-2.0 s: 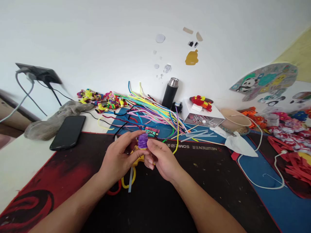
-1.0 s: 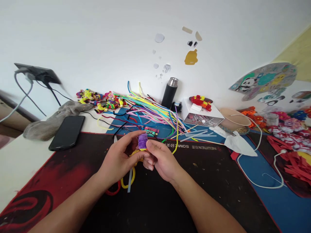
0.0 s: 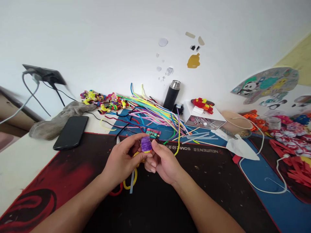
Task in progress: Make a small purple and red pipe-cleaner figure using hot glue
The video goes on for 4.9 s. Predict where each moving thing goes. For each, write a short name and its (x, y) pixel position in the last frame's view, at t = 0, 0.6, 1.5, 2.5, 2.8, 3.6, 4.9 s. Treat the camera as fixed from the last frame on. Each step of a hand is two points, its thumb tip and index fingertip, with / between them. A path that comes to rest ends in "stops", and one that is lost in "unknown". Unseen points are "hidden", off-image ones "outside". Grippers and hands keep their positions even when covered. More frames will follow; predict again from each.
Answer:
left hand: (148, 150)/(148, 136) (149, 146)/(151, 137) (145, 143)/(148, 140) (144, 143)/(145, 137) (145, 145)/(144, 140) (145, 142)/(144, 137) (151, 151)/(150, 137)
right hand: (152, 139)/(149, 156) (150, 141)/(147, 154) (151, 139)/(148, 154) (143, 147)/(141, 144) (141, 149)/(139, 144) (142, 148)/(142, 143) (149, 140)/(151, 156)

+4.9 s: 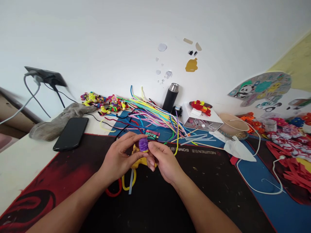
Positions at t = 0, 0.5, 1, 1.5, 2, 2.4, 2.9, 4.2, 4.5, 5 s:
left hand: (150, 152)/(149, 138) (148, 150)/(148, 132) (147, 147)/(147, 134) (146, 147)/(146, 133) (145, 147)/(149, 133) (143, 147)/(148, 136) (142, 147)/(147, 137) (143, 147)/(146, 135) (146, 148)/(145, 134) (148, 151)/(147, 132)
right hand: (148, 141)/(150, 157) (147, 142)/(146, 148) (148, 141)/(150, 153) (150, 140)/(152, 153) (143, 145)/(145, 155) (143, 146)/(144, 155) (141, 148)/(142, 154) (143, 147)/(144, 155) (148, 143)/(147, 157) (147, 144)/(146, 156)

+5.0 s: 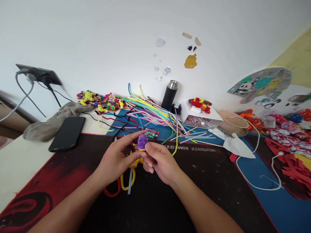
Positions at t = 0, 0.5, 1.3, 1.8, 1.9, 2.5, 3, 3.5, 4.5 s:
purple and yellow pipe-cleaner figure: (142, 142) (143, 141) (137, 136) (145, 142) (145, 142) (144, 144) (146, 142) (145, 144) (146, 146)
left hand: (147, 150)/(146, 131) (142, 145)/(147, 130) (138, 138)/(137, 131) (145, 143)/(143, 138) (146, 144)/(144, 138) (144, 144)/(143, 142) (145, 145)/(144, 136) (146, 147)/(146, 142) (146, 149)/(145, 144)
right hand: (145, 143)/(145, 155) (144, 145)/(146, 156) (150, 138)/(143, 140) (148, 139)/(146, 140) (149, 138)/(147, 139) (147, 140)/(145, 141) (150, 138)/(148, 140) (150, 138)/(147, 142) (151, 136)/(150, 149)

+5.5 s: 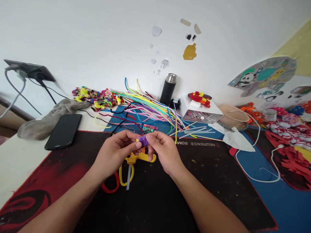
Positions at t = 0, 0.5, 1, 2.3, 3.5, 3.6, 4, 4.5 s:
left hand: (146, 142)/(140, 141) (144, 140)/(141, 138) (149, 144)/(142, 145) (148, 147)/(141, 137) (144, 147)/(149, 133) stops
right hand: (146, 134)/(146, 141) (151, 130)/(146, 138) (146, 134)/(145, 143) (140, 139)/(142, 142) (146, 135)/(146, 143) stops

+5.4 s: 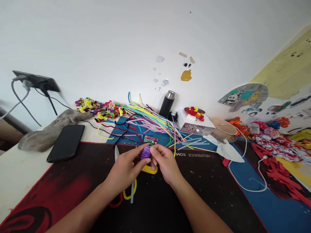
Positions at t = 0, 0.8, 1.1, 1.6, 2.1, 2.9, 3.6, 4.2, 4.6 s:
purple and yellow pipe-cleaner figure: (145, 153) (149, 160) (148, 158) (148, 158) (145, 155) (142, 150) (143, 150) (145, 153) (145, 153)
left hand: (148, 158)/(150, 145) (151, 166)/(155, 152) (150, 164)/(154, 151) (150, 164)/(154, 152) (150, 158)/(153, 151) (149, 152)/(150, 150) (149, 150)/(151, 151) (149, 153)/(153, 151) (149, 153)/(154, 154)
right hand: (150, 146)/(149, 154) (134, 138)/(135, 139) (135, 136)/(136, 135) (139, 134)/(138, 136) (139, 137)/(138, 139) (148, 135)/(148, 137) (142, 129)/(142, 132) (141, 118)/(139, 119) (141, 117)/(141, 118)

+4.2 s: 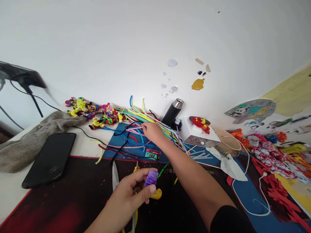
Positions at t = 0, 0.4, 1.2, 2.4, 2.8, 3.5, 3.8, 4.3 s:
purple and yellow pipe-cleaner figure: (152, 179) (152, 181) (150, 178) (137, 165) (145, 170) (144, 171) (140, 166) (140, 168)
pinkish-red pipe cleaner: (139, 124) (139, 123) (141, 122) (166, 200) (178, 205) (171, 225) (168, 220) (158, 218)
left hand: (159, 184)/(159, 174) (160, 186)/(161, 178) (157, 185)/(159, 176) (143, 168)/(144, 158) (150, 178)/(150, 163) (149, 176)/(149, 166) (148, 172)/(145, 161) (148, 173)/(144, 163)
right hand: (144, 126)/(141, 126) (143, 125)/(142, 125) (137, 111)/(139, 116) (150, 183)/(149, 182) (150, 170)/(150, 175) (147, 182)/(148, 186) (148, 184)/(149, 188) (168, 168)/(161, 172)

